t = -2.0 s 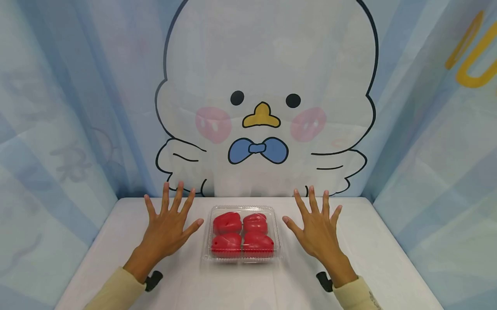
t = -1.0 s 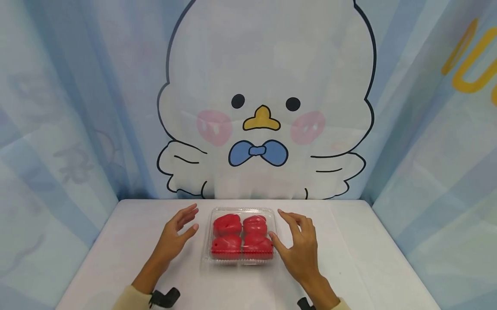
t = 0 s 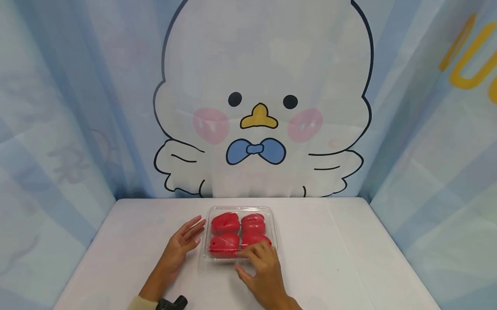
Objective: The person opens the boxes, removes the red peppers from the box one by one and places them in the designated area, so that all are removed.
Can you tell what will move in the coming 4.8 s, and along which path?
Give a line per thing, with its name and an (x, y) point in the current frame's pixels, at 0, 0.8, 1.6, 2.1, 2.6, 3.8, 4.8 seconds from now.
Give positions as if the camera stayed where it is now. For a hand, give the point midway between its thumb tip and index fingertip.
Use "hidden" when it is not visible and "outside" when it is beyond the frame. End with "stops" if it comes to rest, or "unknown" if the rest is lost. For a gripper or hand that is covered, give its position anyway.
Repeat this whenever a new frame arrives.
clear plastic clamshell box lid: (240, 232) (240, 232) (240, 230) (241, 227) (241, 224) (241, 216) (243, 204)
left hand: (204, 226) (206, 230) (206, 230) (206, 232) (209, 234) stops
right hand: (238, 259) (239, 259) (239, 256) (239, 252) (241, 248) (244, 234) (254, 207)

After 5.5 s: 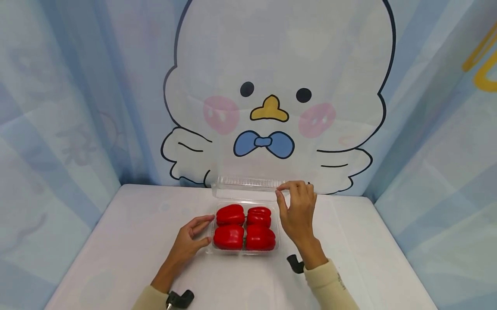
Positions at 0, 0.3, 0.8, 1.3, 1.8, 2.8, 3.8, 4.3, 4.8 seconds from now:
clear plastic clamshell box lid: (248, 189) (247, 184) (247, 182) (248, 177) (248, 172) stops
right hand: (279, 188) (285, 184) (286, 182) (285, 178) (283, 175) (279, 180) (266, 215) (257, 232) (253, 233)

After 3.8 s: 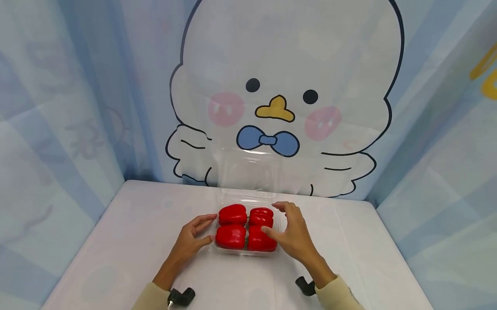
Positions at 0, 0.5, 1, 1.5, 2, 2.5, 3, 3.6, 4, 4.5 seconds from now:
red bell pepper: (262, 239) (262, 239) (260, 237) (260, 235) (262, 230) (269, 224) (285, 213) (299, 211) (302, 214) (301, 216)
right hand: (269, 215) (260, 232) (255, 234) (254, 233) (257, 228) (264, 222) (281, 210) (296, 205) (299, 208) (299, 210)

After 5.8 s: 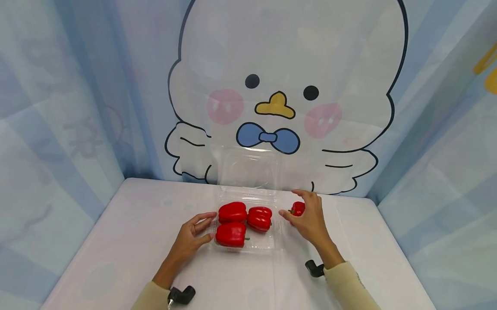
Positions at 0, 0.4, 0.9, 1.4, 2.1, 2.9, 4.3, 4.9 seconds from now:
red bell pepper: (259, 219) (259, 219) (259, 219) (259, 218) (259, 218) (265, 214) (290, 217) (302, 223)
right hand: (288, 201) (273, 206) (261, 214) (257, 216) (257, 217) (262, 213) (287, 215) (299, 219)

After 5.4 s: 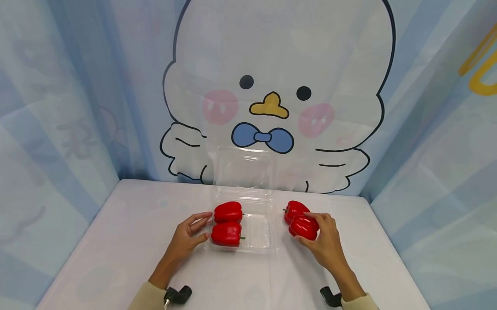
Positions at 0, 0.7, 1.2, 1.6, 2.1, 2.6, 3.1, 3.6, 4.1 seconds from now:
red bell pepper: (304, 228) (301, 236) stops
right hand: (302, 225) (300, 233) (298, 233) (298, 232) (292, 223) (277, 220) (261, 221) (247, 224) (235, 227)

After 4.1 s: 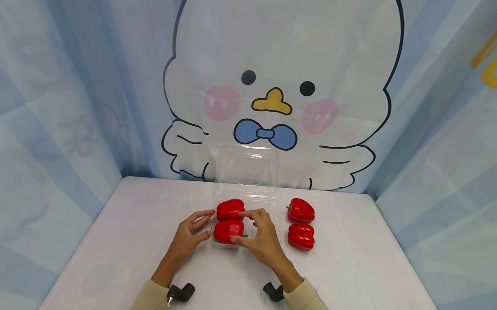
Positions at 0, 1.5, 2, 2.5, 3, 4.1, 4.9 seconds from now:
red bell pepper: (229, 232) (230, 230) (233, 228) (235, 226) (240, 222) (267, 209) (279, 208)
right hand: (237, 225) (230, 226) (233, 224) (236, 222) (241, 219) (268, 206) (281, 204)

